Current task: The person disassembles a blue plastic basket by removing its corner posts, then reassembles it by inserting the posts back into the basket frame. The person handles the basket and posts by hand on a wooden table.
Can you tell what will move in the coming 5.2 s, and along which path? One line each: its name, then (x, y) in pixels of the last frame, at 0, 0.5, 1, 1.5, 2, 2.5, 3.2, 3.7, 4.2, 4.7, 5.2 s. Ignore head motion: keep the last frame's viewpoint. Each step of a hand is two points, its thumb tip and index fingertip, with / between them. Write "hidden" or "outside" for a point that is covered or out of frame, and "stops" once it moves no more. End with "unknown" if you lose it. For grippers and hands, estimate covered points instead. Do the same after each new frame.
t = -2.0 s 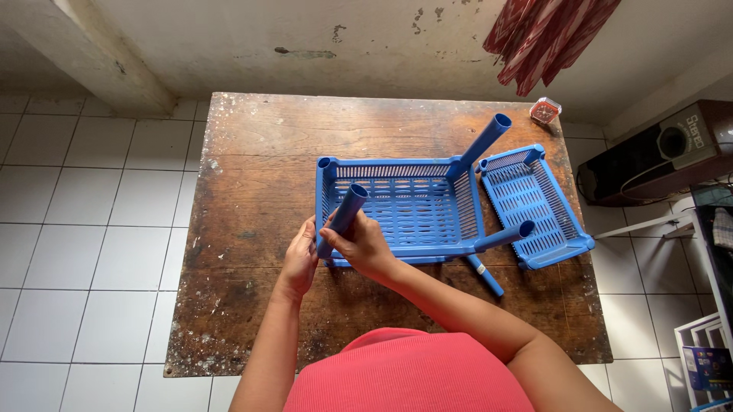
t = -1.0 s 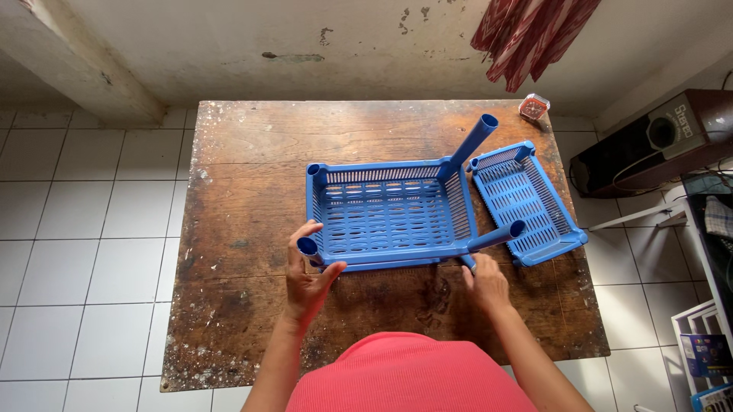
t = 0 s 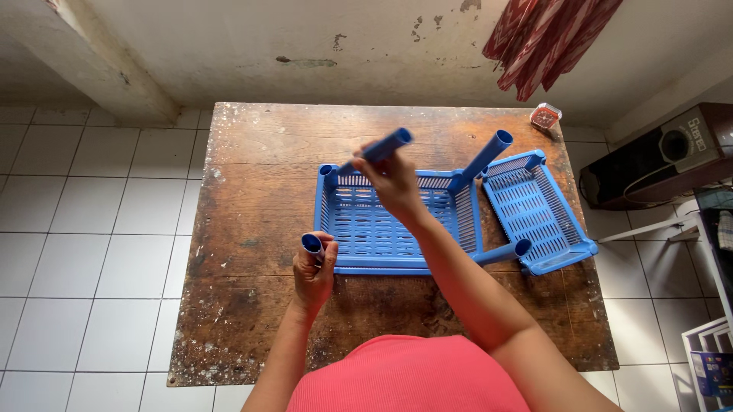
blue plastic post: (373, 152) (324, 145) (323, 152) (323, 152) (323, 152) hidden hidden hidden hidden hidden hidden
blue plastic basket tray: (536, 213) (536, 213) (536, 213) (535, 211) (588, 133) (421, 154) (417, 172) (415, 177) (422, 179) stops
blue plastic basket rack base: (397, 221) (392, 220) (398, 261) stops
left hand: (335, 245)/(331, 242) (334, 242)/(330, 240) (333, 242)/(328, 237) (329, 245)/(320, 218) (339, 261)/(317, 213) (295, 234)/(281, 188) (304, 241)/(305, 216) (320, 248)/(306, 214) (330, 244)/(319, 217) (325, 244)/(315, 216) (324, 247)/(314, 218)
right hand: (355, 161)/(357, 153) (320, 162)/(321, 154) (339, 188)/(349, 141) (500, 237)/(523, 219) (560, 202)/(565, 203) (484, 216)/(471, 207) (485, 239)/(464, 224) (480, 238)/(463, 230) (531, 112)/(538, 87) (509, 120)/(509, 117) (514, 118)/(520, 105)

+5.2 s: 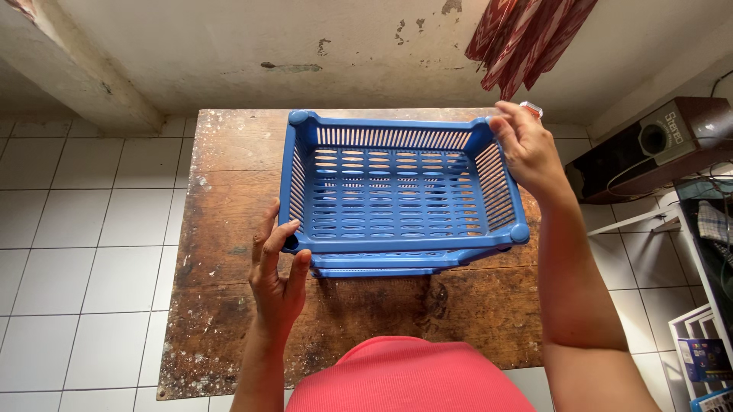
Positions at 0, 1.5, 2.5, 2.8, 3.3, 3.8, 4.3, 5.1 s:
blue plastic basket tray: (400, 184) (396, 188) (397, 194) (397, 191) (393, 190) (393, 188) (382, 164) (404, 136)
blue plastic basket rack base: (381, 263) (381, 263) (381, 263) (381, 263) (381, 263) (381, 263) (357, 235) (386, 243)
left hand: (308, 251)/(296, 223) (309, 256)/(300, 230) (317, 144)/(305, 109) (319, 140)/(306, 102) (341, 213)/(301, 160) (339, 250)/(338, 226) (291, 137)/(245, 110) (345, 228)/(325, 193)
right hand: (493, 117)/(499, 104) (507, 228)/(504, 198) (454, 156)/(484, 112) (474, 143)/(488, 106) (462, 202)/(475, 158) (484, 131)/(477, 111) (505, 166)/(504, 153) (464, 238)/(472, 219)

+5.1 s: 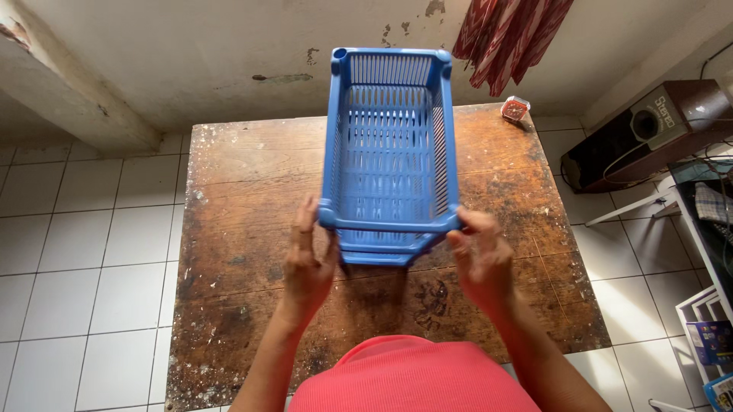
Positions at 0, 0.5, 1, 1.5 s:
blue plastic basket tray: (389, 142) (363, 165) (375, 178) (368, 175)
blue plastic basket rack base: (378, 247) (394, 234) (386, 256) (378, 254)
left hand: (338, 235)/(315, 202) (274, 183)/(263, 156) (276, 265)/(264, 215) (321, 262)/(305, 244)
right hand: (454, 237)/(461, 219) (354, 306)/(335, 270) (492, 212)/(501, 200) (441, 225)/(452, 217)

